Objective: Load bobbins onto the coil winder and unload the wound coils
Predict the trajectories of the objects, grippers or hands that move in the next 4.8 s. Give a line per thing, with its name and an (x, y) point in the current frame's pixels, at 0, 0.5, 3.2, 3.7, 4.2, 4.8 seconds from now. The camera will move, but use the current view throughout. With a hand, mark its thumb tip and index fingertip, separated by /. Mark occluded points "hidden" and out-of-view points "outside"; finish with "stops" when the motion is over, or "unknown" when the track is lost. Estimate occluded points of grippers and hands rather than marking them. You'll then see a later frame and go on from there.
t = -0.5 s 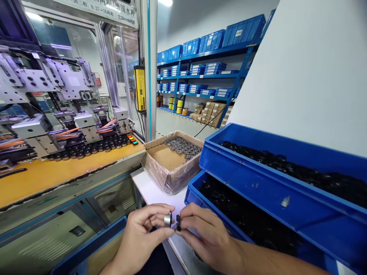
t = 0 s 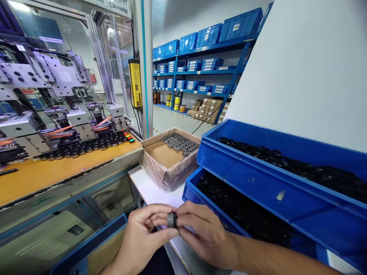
silver metal stator core: (170, 220) (170, 226) hidden (153, 210) (140, 218) (171, 230)
black plastic bobbin cap: (175, 220) (175, 227) hidden (150, 210) (136, 218) hidden
black plastic bobbin cap: hidden hidden hidden hidden (195, 186) (177, 233)
left hand: (180, 233)/(174, 210) (178, 244)/(173, 216) unknown
right hand: (179, 224)/(174, 228) (180, 229)/(174, 219) (280, 176)/(286, 177) unknown

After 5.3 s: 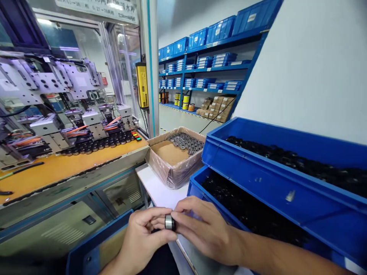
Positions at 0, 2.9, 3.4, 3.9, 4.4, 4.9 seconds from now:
silver metal stator core: hidden hidden hidden (148, 194) (150, 224) (163, 224)
left hand: (178, 238)/(173, 213) (174, 152)/(170, 152) (187, 152)/(185, 151) (151, 201)/(152, 189) (158, 240)/(155, 213) (171, 240)/(166, 214)
right hand: (179, 221)/(173, 217) (214, 210)/(211, 212) unknown

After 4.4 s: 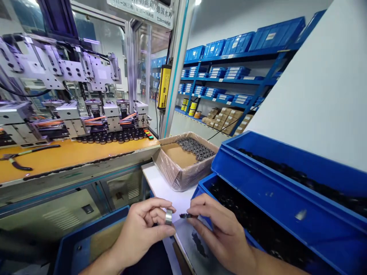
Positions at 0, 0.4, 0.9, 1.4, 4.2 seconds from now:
silver metal stator core: (169, 218) (181, 220) (179, 220) (180, 220) (144, 215)
black plastic bobbin cap: (186, 216) (186, 220) (185, 220) (185, 221) (140, 216)
left hand: (177, 234)/(173, 208) (188, 236)/(185, 211) (186, 237)/(183, 210) (187, 237)/(185, 211) (151, 231)/(148, 206)
right hand: (192, 220)/(187, 218) (189, 227)/(187, 226) (191, 222)/(186, 213) (191, 222)/(185, 212) (205, 175)/(201, 171)

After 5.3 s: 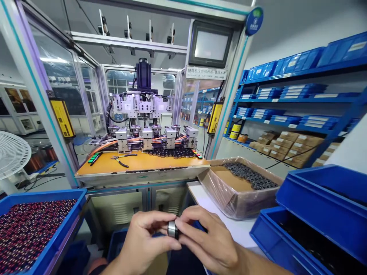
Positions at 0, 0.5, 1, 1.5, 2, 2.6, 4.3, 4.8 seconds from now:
silver metal stator core: (171, 229) (137, 193) (123, 138) (126, 101) (156, 142) hidden hidden hidden
black plastic bobbin cap: (177, 231) (138, 190) (124, 137) (127, 100) hidden hidden hidden hidden
black-handled wire cutters: (120, 159) (120, 159) (120, 159) (120, 159) (120, 159) (120, 159) (130, 145) (135, 132)
left hand: (184, 251)/(177, 220) (140, 198)/(139, 187) (124, 140)/(124, 137) (125, 104)/(126, 103) (127, 147)/(126, 148) (125, 152)/(124, 160) (127, 131)/(135, 139) (119, 151)/(120, 153)
right hand: (187, 231)/(175, 225) (143, 195)/(137, 190) (128, 137)/(123, 134) (128, 99)/(124, 97) (158, 142)/(154, 142) (169, 156)/(167, 149) (138, 137)/(128, 145) unknown

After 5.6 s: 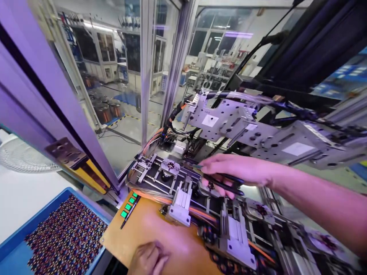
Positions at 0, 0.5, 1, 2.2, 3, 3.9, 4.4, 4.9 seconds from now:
black-handled wire cutters: (213, 176) (191, 170) (191, 170) (243, 187) (250, 197) (261, 199) (337, 235) (338, 235)
left hand: (163, 255)/(164, 258) (163, 250)/(162, 255) (164, 248)/(164, 253) (164, 249)/(164, 255) (164, 249)/(164, 254) (164, 249)/(163, 256) (164, 252)/(164, 249) (165, 250)/(163, 247)
right hand: (199, 169)/(204, 185) (178, 166)/(182, 176) (177, 165)/(181, 174) (221, 181)/(234, 192) (229, 191)/(239, 200) (255, 205)/(259, 209) (312, 233)/(326, 238) (306, 230)/(323, 237)

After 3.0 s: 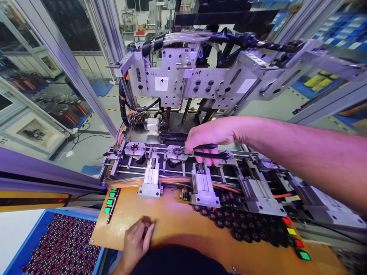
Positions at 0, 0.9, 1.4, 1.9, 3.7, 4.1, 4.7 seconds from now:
black-handled wire cutters: (204, 152) (206, 152) (273, 156) (275, 156) (344, 159) (305, 180) (177, 226)
right hand: (185, 154)/(193, 159) (199, 161)/(205, 163) (253, 163)/(265, 162) (250, 163)/(263, 162) (319, 161)/(320, 166) (329, 206)/(280, 183) (179, 230)/(179, 239)

